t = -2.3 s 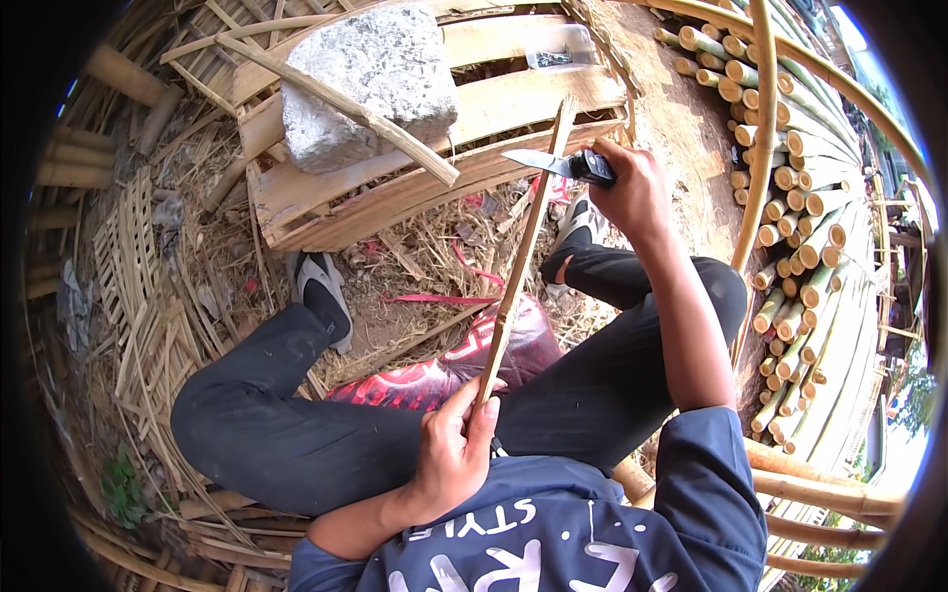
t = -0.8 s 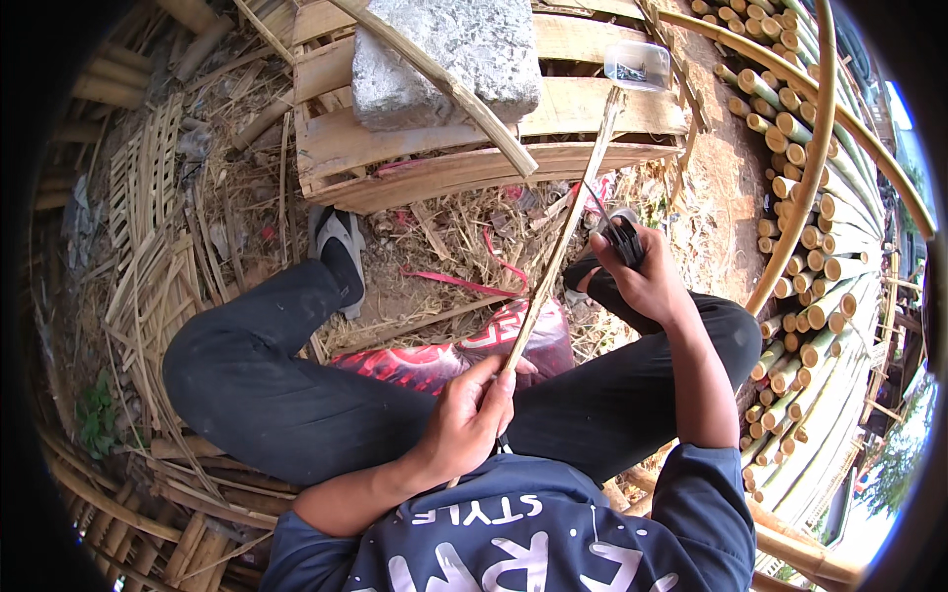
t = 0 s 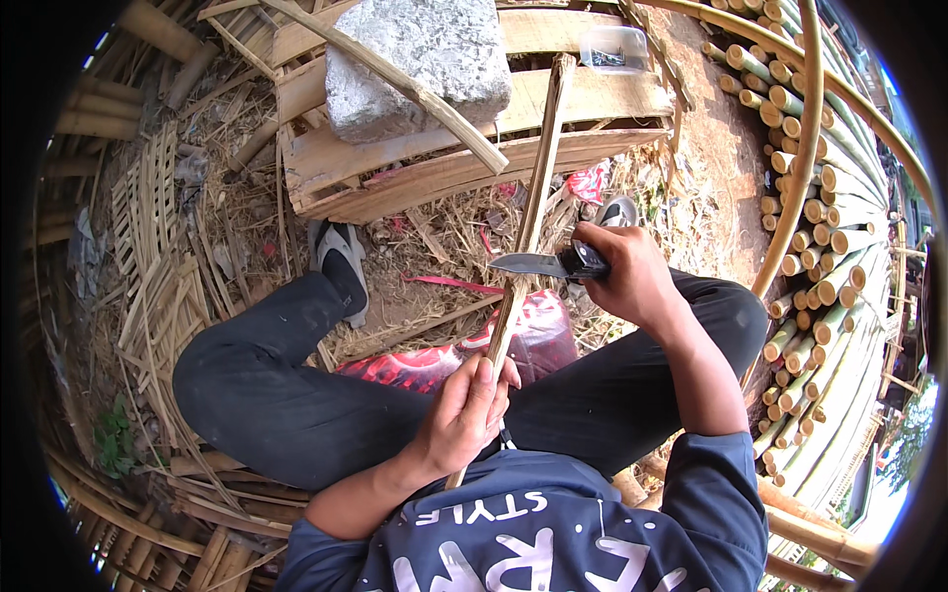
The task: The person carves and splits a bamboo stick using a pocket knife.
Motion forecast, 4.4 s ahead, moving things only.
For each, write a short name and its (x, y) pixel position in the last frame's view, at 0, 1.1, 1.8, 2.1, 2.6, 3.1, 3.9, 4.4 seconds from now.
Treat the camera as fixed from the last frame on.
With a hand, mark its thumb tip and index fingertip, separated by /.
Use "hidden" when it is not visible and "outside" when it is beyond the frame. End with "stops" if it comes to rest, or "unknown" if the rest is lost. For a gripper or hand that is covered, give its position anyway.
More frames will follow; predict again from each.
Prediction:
split bamboo stick: (521, 269) (551, 250) (555, 252) (550, 248) (549, 251) (561, 251) (581, 267) (538, 269)
black-handled pocket knife: (569, 263) (601, 203) (670, 165) (588, 220) (581, 220) (610, 187) (751, 155) (571, 246)
left hand: (486, 361)/(515, 383) (507, 391)/(503, 408) (513, 392)/(513, 401) (509, 385)/(512, 396) (514, 394)/(508, 399) (516, 400)/(510, 405) (521, 405)/(511, 416) (507, 382)/(504, 414)
right hand: (585, 265)/(583, 249) (625, 213)/(620, 185) (661, 171)/(671, 176) (613, 233)/(611, 214) (606, 223)/(604, 193) (635, 188)/(635, 160) (734, 153)/(734, 165) (591, 249)/(588, 232)

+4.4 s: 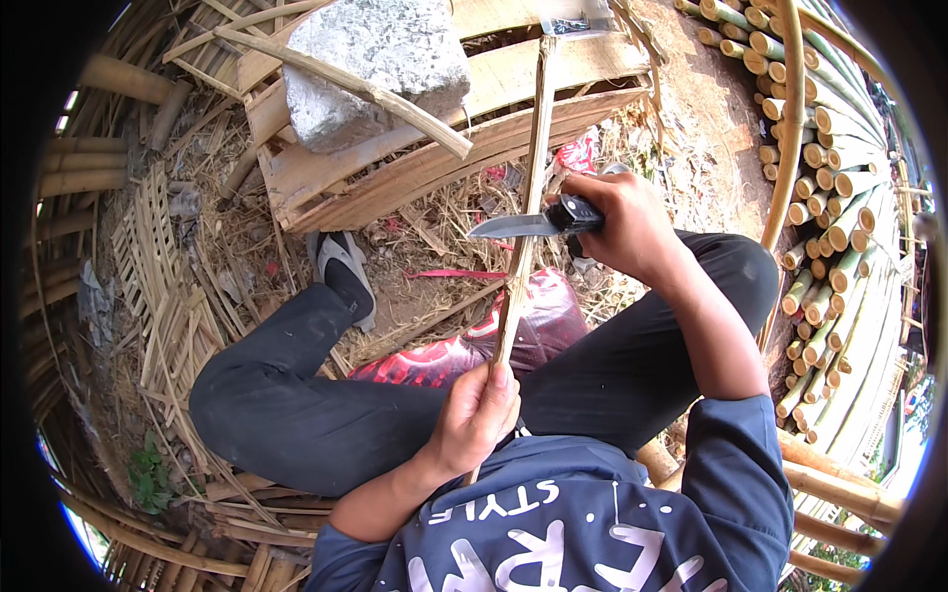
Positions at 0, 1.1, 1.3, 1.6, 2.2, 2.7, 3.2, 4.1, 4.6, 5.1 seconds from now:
split bamboo stick: (523, 249) (561, 266) (565, 270) (530, 243) (523, 238) (525, 239) (571, 242) (527, 234) (527, 225) (541, 233)
black-handled pocket knife: (557, 221) (617, 115) (640, 94) (685, 98) (548, 257) (548, 249) (632, 121) (565, 218) (565, 210) (587, 194)
left hand: (506, 368)/(508, 402) (530, 401)/(525, 424) (527, 399)/(524, 425) (496, 377)/(507, 406) (493, 361)/(514, 383) (500, 370)/(515, 391) (527, 403)/(528, 411) (522, 373)/(506, 382) (519, 386)/(504, 385) (524, 395)/(509, 394)
right hand: (578, 220)/(573, 204) (638, 131)/(630, 125) (655, 115)/(648, 116) (664, 94)/(677, 135) (552, 241)/(565, 239) (556, 229)/(556, 212) (635, 137)/(633, 134) (603, 217)/(593, 206) (581, 195)/(571, 169) (595, 157)/(610, 157)

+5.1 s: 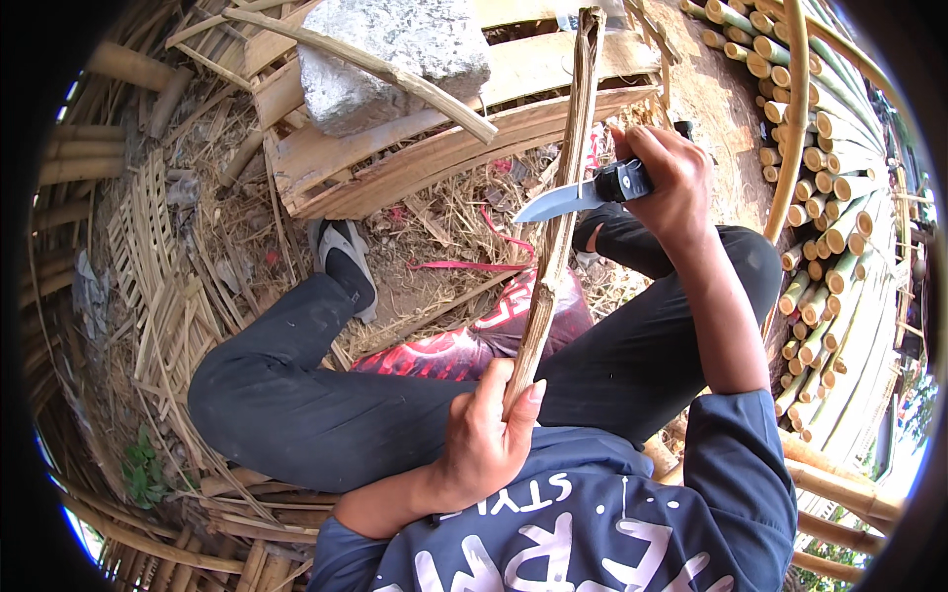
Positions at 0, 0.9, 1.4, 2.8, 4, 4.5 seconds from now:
split bamboo stick: (561, 222) (548, 228) (593, 244) (558, 226) (557, 233) (557, 207)
black-handled pocket knife: (604, 186) (580, 181) (676, 91) (601, 148) (592, 188) (582, 213)
left hand: (542, 385)/(526, 384) (540, 376)/(523, 380) (553, 396)/(539, 397) (539, 384)/(520, 389) (504, 360)/(536, 358) (509, 371)/(523, 350)
right hand: (613, 150)/(628, 151) (610, 182)/(599, 155) (685, 101)/(687, 96) (621, 143)/(625, 123) (613, 193)/(607, 171) (608, 211)/(603, 189)

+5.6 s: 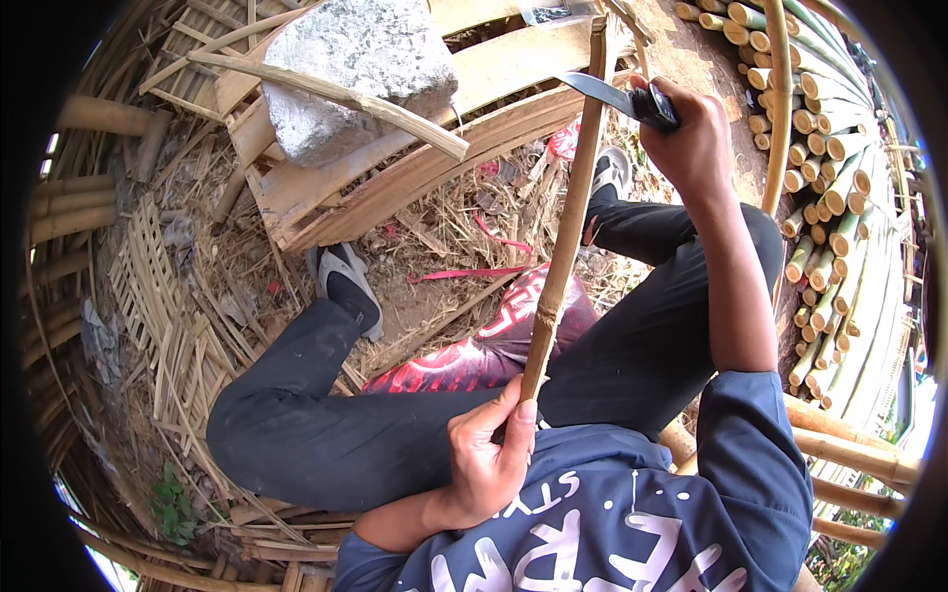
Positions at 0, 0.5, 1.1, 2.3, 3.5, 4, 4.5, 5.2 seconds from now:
split bamboo stick: (570, 225) (588, 233) (537, 223) (525, 222) (552, 220) (520, 214) (518, 217) (535, 215)
black-handled pocket knife: (637, 104) (729, 75) (564, 200) (552, 229) (631, 134) (537, 258) (536, 251) (607, 155)
left hand: (532, 403)/(535, 371) (538, 404)/(542, 372) (510, 371)/(521, 348) (520, 384)/(517, 351) (518, 385)/(535, 365) (499, 363)/(523, 359) (501, 370)/(525, 366) (502, 377)/(538, 376)
right hand: (646, 100)/(639, 86) (705, 67)/(715, 99) (595, 194)/(593, 182) (559, 189)/(576, 188) (618, 133)/(624, 135) (567, 244)/(556, 224) (560, 228)/(558, 206) (623, 160)/(615, 145)

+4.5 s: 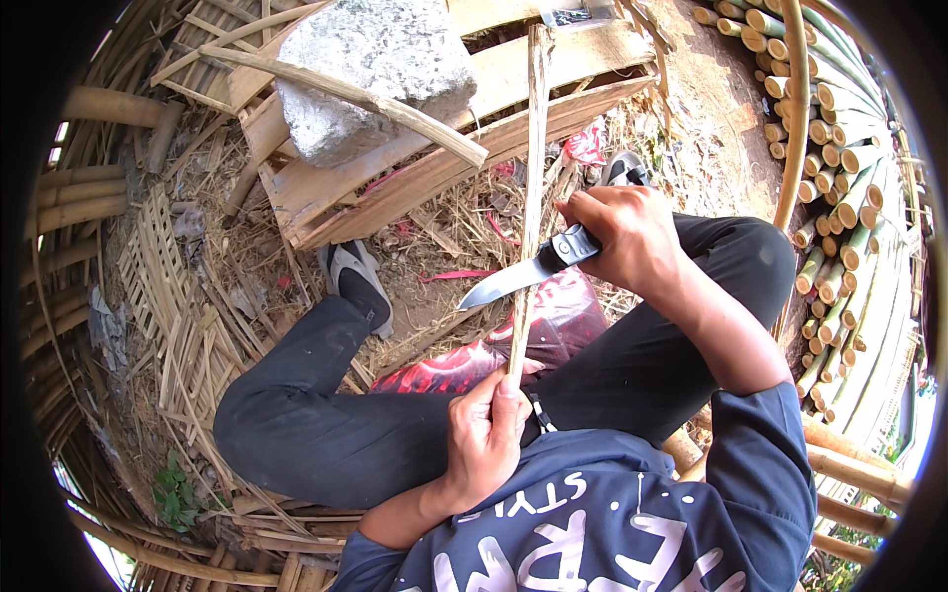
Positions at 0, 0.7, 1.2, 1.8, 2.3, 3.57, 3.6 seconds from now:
split bamboo stick: (532, 225) (550, 224) (540, 223) (570, 240) (567, 239) (573, 232) (572, 231)
black-handled pocket knife: (550, 259) (624, 165) (560, 225) (622, 136) (639, 128) (606, 177) (606, 176)
left hand: (511, 378)/(534, 373) (511, 385)/(547, 385) (518, 384)/(533, 395) (532, 396)/(549, 379) (532, 385)/(547, 366) (534, 395)/(555, 381) (535, 395)/(555, 382)
right hand: (574, 236)/(572, 215) (640, 170)/(632, 155) (594, 216)/(587, 186) (644, 129)/(642, 107) (649, 144)/(644, 131) (626, 179)/(617, 154) (627, 177)/(617, 150)

